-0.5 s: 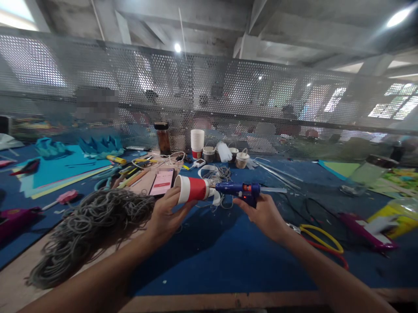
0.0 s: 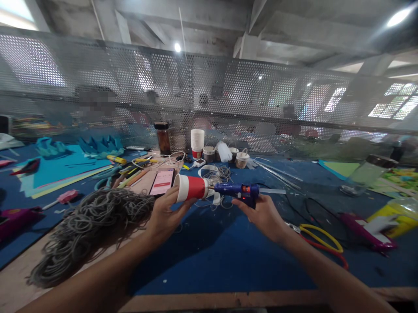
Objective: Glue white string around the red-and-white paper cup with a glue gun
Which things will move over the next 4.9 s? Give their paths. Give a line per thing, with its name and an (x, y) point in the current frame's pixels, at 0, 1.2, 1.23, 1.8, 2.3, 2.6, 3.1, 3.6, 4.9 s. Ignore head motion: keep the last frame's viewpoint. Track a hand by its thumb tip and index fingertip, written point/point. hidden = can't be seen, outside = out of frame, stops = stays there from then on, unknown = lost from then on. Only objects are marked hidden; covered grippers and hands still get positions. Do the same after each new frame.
blue hot glue gun: (240, 192) (234, 199) (234, 199) (232, 202) (232, 203) (232, 203) (231, 205) (230, 205) (248, 175)
left hand: (195, 199)/(198, 192) (193, 196)/(194, 189) (193, 195)/(194, 189) (192, 192)/(193, 188) (192, 193)/(194, 190) (192, 193)/(194, 191) (191, 192)/(194, 189) (192, 191)/(194, 189) (191, 188)/(195, 188)
right hand: (233, 200)/(239, 206) (231, 206)/(237, 204) (231, 207)/(237, 204) (231, 208)/(236, 207) (231, 208)/(236, 206) (232, 208)/(236, 207) (232, 209)/(237, 209) (233, 211)/(235, 209) (248, 184)/(246, 184)

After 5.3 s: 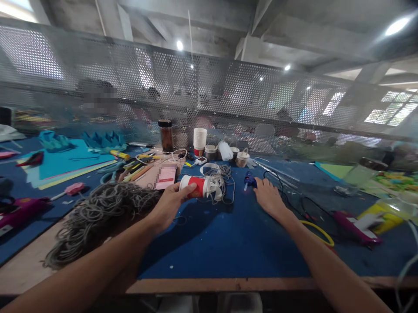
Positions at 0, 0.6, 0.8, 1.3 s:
right hand: (256, 188)/(256, 180) (247, 189)/(245, 182) (219, 201)/(219, 188) (220, 196)/(219, 197)

